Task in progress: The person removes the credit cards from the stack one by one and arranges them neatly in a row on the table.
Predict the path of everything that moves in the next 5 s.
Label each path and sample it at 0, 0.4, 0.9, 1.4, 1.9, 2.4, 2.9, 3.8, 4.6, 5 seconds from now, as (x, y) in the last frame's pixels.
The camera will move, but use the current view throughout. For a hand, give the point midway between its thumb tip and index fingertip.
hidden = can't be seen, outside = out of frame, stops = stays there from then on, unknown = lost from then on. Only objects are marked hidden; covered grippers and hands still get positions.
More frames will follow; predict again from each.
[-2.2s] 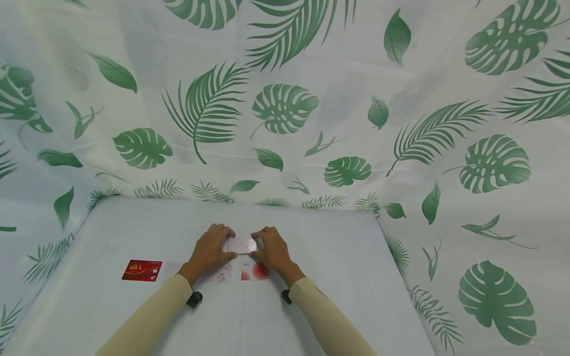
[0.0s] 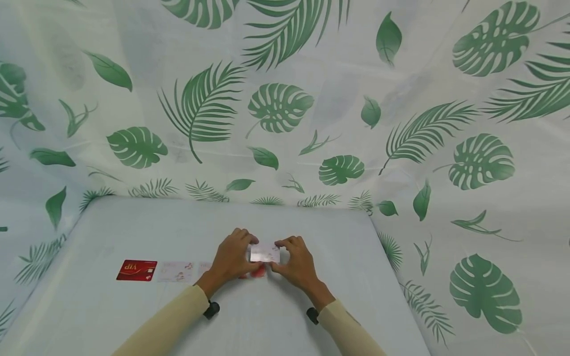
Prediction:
pale pink floral card: (265, 253) (270, 257) (276, 259) (283, 264) (287, 267) stops
left hand: (270, 251) (275, 256) (279, 258) (283, 263) (287, 265) (287, 266) (281, 259) (254, 248) (244, 244) (242, 243)
right hand: (282, 253) (287, 257) (293, 261) (299, 265) (303, 268) (304, 269) (300, 262) (279, 252) (265, 245) (259, 242)

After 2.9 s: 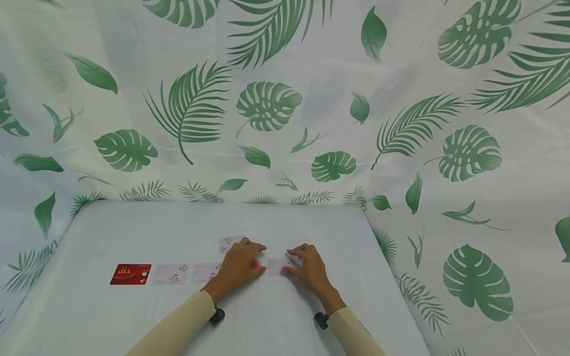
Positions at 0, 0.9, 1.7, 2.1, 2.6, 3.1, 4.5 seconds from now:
left hand: (276, 258) (248, 248) (238, 244) (237, 243) (237, 243) (237, 243) (246, 242)
right hand: (295, 260) (274, 251) (259, 244) (253, 242) (251, 242) (251, 242) (259, 241)

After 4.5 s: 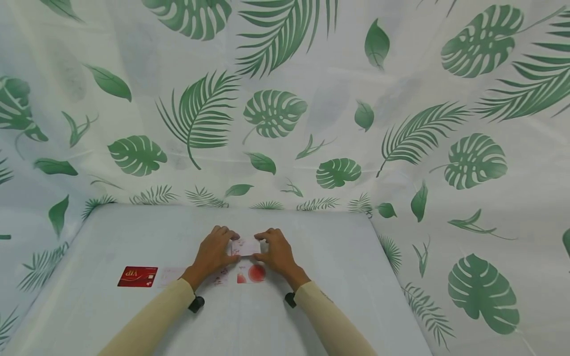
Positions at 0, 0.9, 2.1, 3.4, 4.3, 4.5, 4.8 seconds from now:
pale pink floral card: (246, 246) (256, 248) (267, 252) (271, 256) (276, 259) (277, 260) (281, 262)
left hand: (250, 246) (261, 247) (271, 251) (274, 255) (280, 258) (281, 259) (284, 261)
right hand: (263, 246) (274, 247) (285, 251) (288, 255) (293, 258) (295, 259) (298, 261)

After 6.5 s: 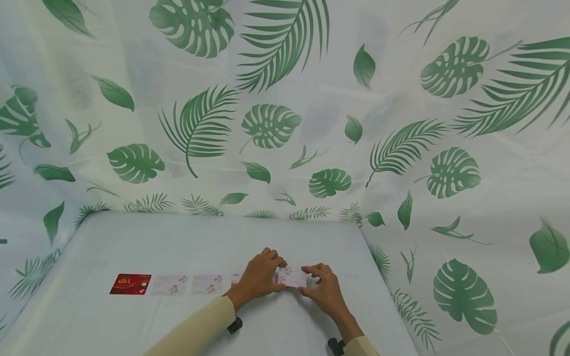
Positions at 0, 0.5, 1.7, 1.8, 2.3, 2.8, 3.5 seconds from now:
pale pink floral card: (292, 277) (298, 279) (308, 279) stops
left hand: (296, 274) (299, 276) (308, 277) stops
right hand: (309, 277) (314, 278) (325, 278) stops

